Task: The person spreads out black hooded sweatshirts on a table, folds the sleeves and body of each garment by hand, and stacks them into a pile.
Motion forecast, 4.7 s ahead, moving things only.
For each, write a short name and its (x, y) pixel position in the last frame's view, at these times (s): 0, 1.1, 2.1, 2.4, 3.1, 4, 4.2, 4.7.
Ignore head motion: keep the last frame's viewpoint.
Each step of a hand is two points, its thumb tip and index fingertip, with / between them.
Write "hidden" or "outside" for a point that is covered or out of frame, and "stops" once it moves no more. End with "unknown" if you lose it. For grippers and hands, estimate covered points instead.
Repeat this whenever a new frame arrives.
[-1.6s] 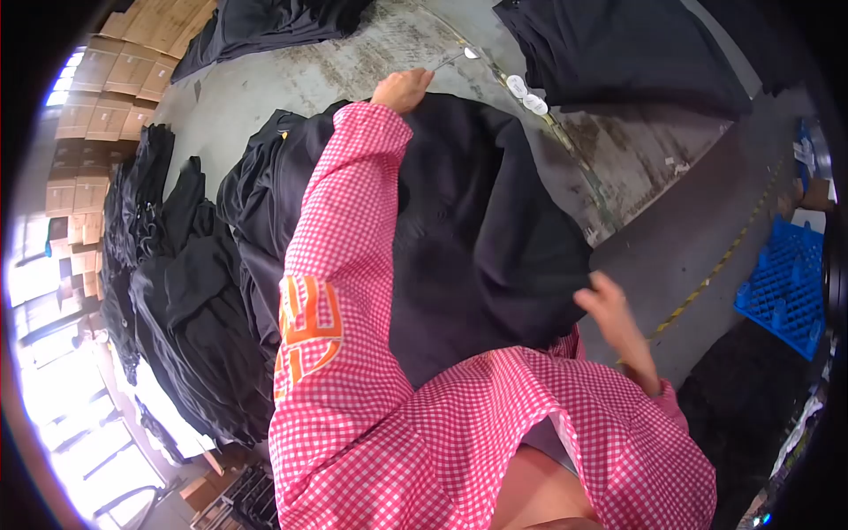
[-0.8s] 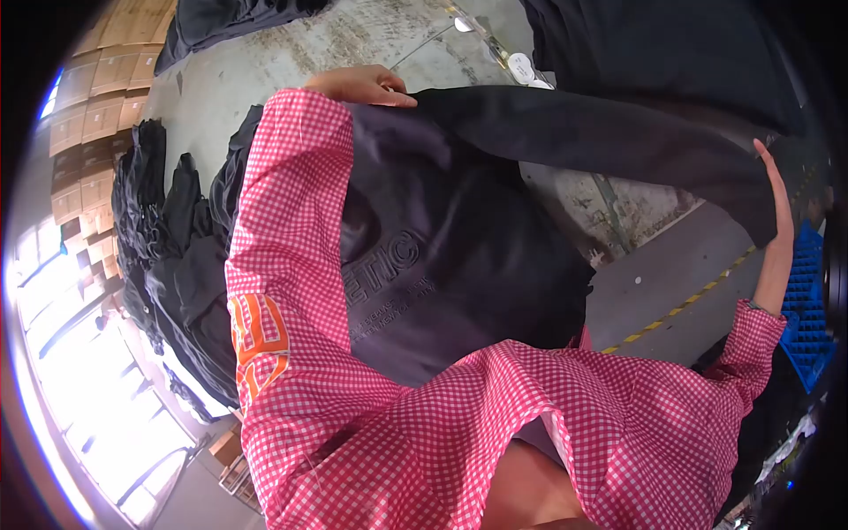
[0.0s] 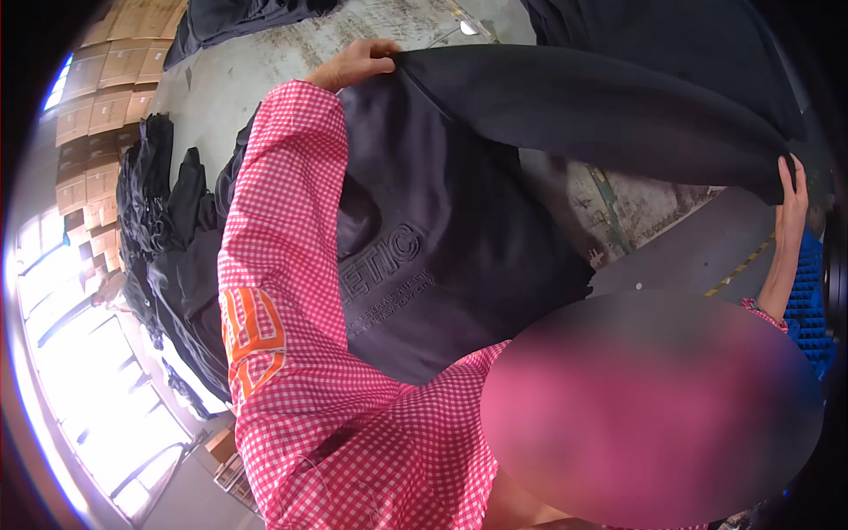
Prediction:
black zip-up hoodie: (431, 232) (427, 229) (384, 322) (419, 246) (417, 241) (404, 255) (397, 255) (407, 251)
left hand: (394, 71)/(405, 60) (372, 56)/(369, 44) (268, 238)/(307, 217) (312, 208)/(329, 210) (280, 207)/(286, 203) (302, 266)/(305, 273) (305, 278)/(308, 284) (317, 269)/(320, 267)
right hand: (757, 160)/(756, 147) (769, 126)/(772, 114) (276, 203)/(294, 161) (559, 138)/(549, 120) (539, 135)/(541, 115) (487, 56)/(480, 50) (453, 35)/(451, 30) (490, 106)/(490, 123)

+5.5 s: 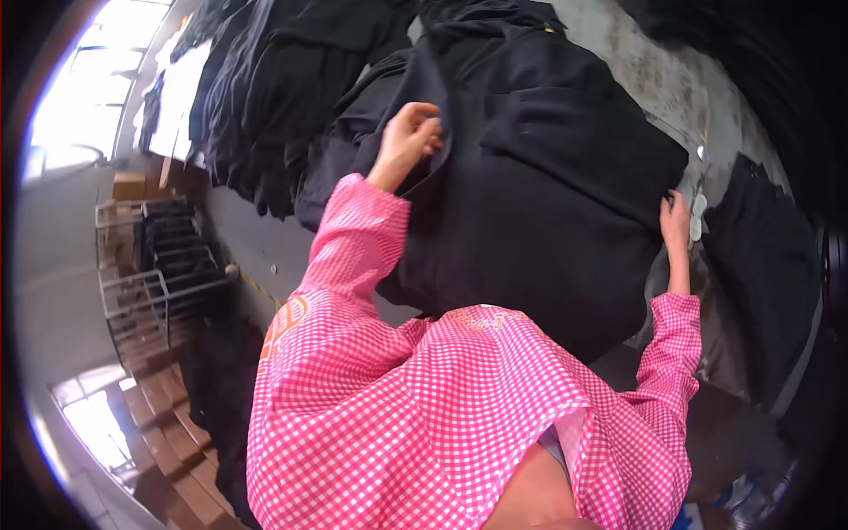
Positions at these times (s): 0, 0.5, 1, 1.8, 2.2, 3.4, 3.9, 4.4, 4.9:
black zip-up hoodie: (523, 192) (535, 170) (539, 189) (562, 178) (567, 182) (573, 170) (552, 174) (563, 175) (550, 185)
left hand: (436, 125)/(436, 115) (425, 153)/(423, 160) (519, 281)/(530, 270) (442, 164)/(442, 163) (448, 158)/(448, 148) (449, 103)/(451, 91) (411, 36)/(425, 35) (454, 63)/(462, 54) (436, 176)/(440, 176)
right hand: (670, 196)/(678, 189) (473, 179)/(477, 177) (641, 209)/(634, 206) (580, 247)/(575, 251) (608, 228)/(609, 224) (677, 208)/(671, 209) (677, 211)/(677, 205) (670, 187)/(669, 186) (681, 192)/(687, 185)

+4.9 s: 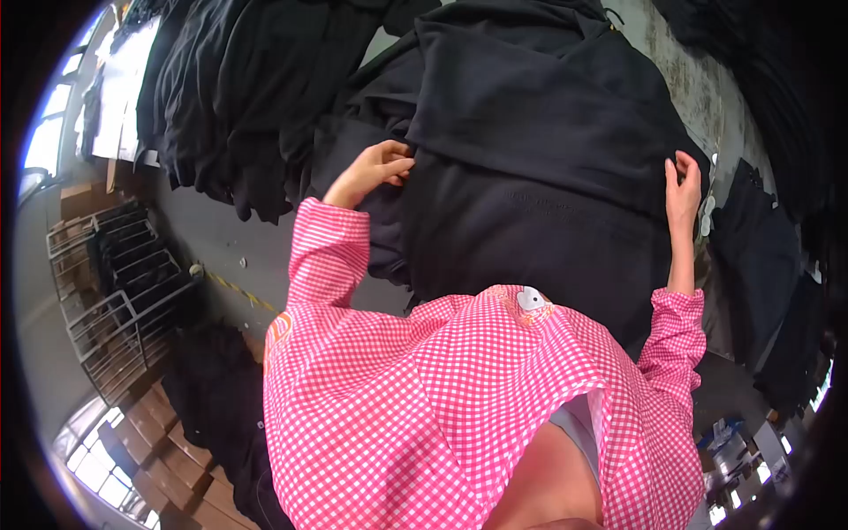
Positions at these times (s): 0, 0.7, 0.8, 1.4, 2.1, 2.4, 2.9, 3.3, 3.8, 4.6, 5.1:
black zip-up hoodie: (537, 159) (536, 149) (534, 146) (535, 137) (562, 138) (551, 125) (525, 121) (539, 126) (539, 123) (539, 98) (578, 106)
left hand: (410, 155)/(413, 154) (417, 69)/(417, 91) (426, 69)/(413, 92) (435, 100)/(436, 121) (411, 93)/(406, 105) (377, 77)/(386, 90) (350, 150)/(351, 157) (388, 202)/(387, 202) (412, 204)/(408, 195) (399, 175)/(393, 157) (445, 84)/(452, 80)
right hand: (670, 165)/(676, 157) (636, 125)/(640, 113) (631, 110)/(635, 99) (438, 0)/outside (576, 92)/(585, 69) (633, 124)/(634, 133) (638, 153)/(636, 158) (655, 202)/(644, 204) (626, 246)/(620, 242) (655, 232)/(655, 223) (687, 188)/(683, 177)

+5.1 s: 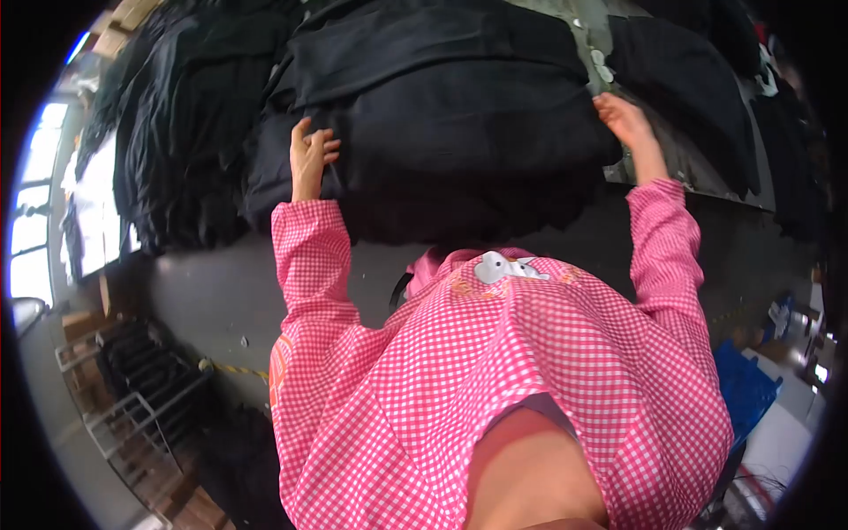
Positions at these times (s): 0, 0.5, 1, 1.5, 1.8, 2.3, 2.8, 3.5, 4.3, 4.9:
black zip-up hoodie: (457, 93) (442, 137) (430, 129) (420, 115) (426, 99) (441, 141) (428, 150) (449, 159) (416, 121) (426, 200)
left hand: (319, 140)/(326, 132) (344, 198)/(333, 186) (335, 179)/(331, 175) (237, 174)/(236, 172) (220, 176)/(219, 171) (253, 281)/(250, 273) (219, 290)/(213, 281) (281, 126)/(278, 124) (232, 122)/(232, 121) (301, 240)/(295, 238)
right hand: (627, 117)/(618, 108) (600, 142)/(600, 132) (596, 118)/(596, 108) (673, 127)/(667, 117) (682, 131)/(680, 121) (664, 204)/(659, 192) (690, 171)/(678, 163) (605, 77)/(605, 77) (589, 55)/(590, 54) unknown

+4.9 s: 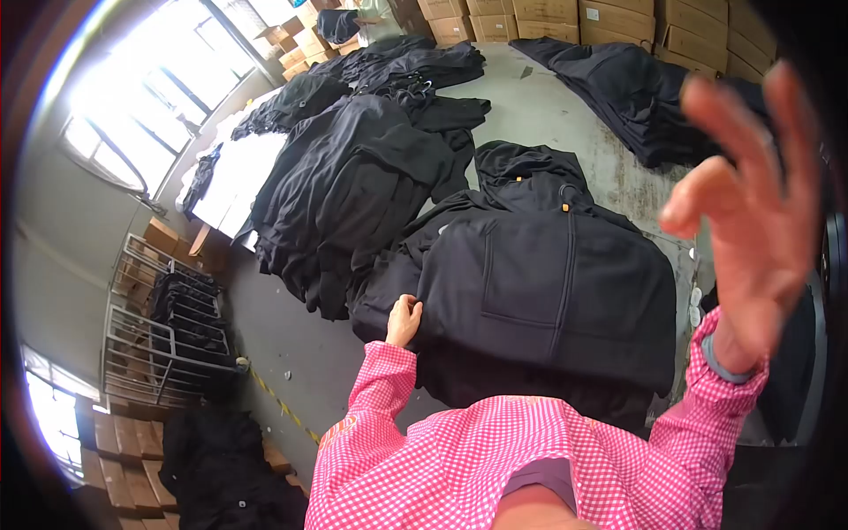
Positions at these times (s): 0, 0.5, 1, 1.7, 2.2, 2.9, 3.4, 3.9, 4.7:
left hand: (418, 306)/(413, 303) (418, 331)/(410, 326) (421, 317)/(415, 319) (423, 313)/(416, 312) (414, 335)/(411, 341) outside outside outside outside

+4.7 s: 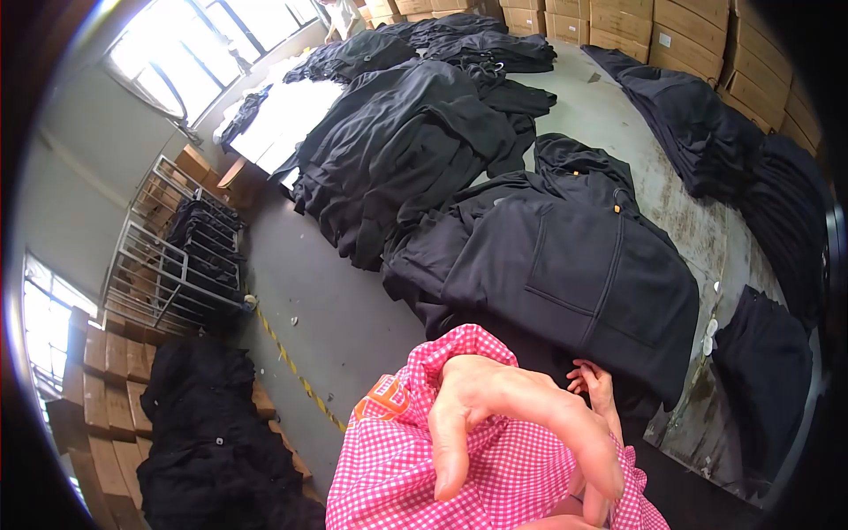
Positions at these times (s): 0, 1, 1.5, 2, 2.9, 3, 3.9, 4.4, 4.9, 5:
black zip-up hoodie: (580, 268) (580, 268) (580, 268) (580, 268) (580, 268) (580, 268) (603, 271) (587, 278) (581, 278) (573, 288)
left hand: (437, 504)/(583, 502) (553, 341)/(581, 337) (500, 322)/(513, 327) (489, 290)/(500, 291) (478, 299)/(476, 278) (482, 291)/(482, 269) (438, 242)/(448, 248) (468, 227)/(471, 242) (468, 215)/(468, 227) (470, 219)/(468, 228)

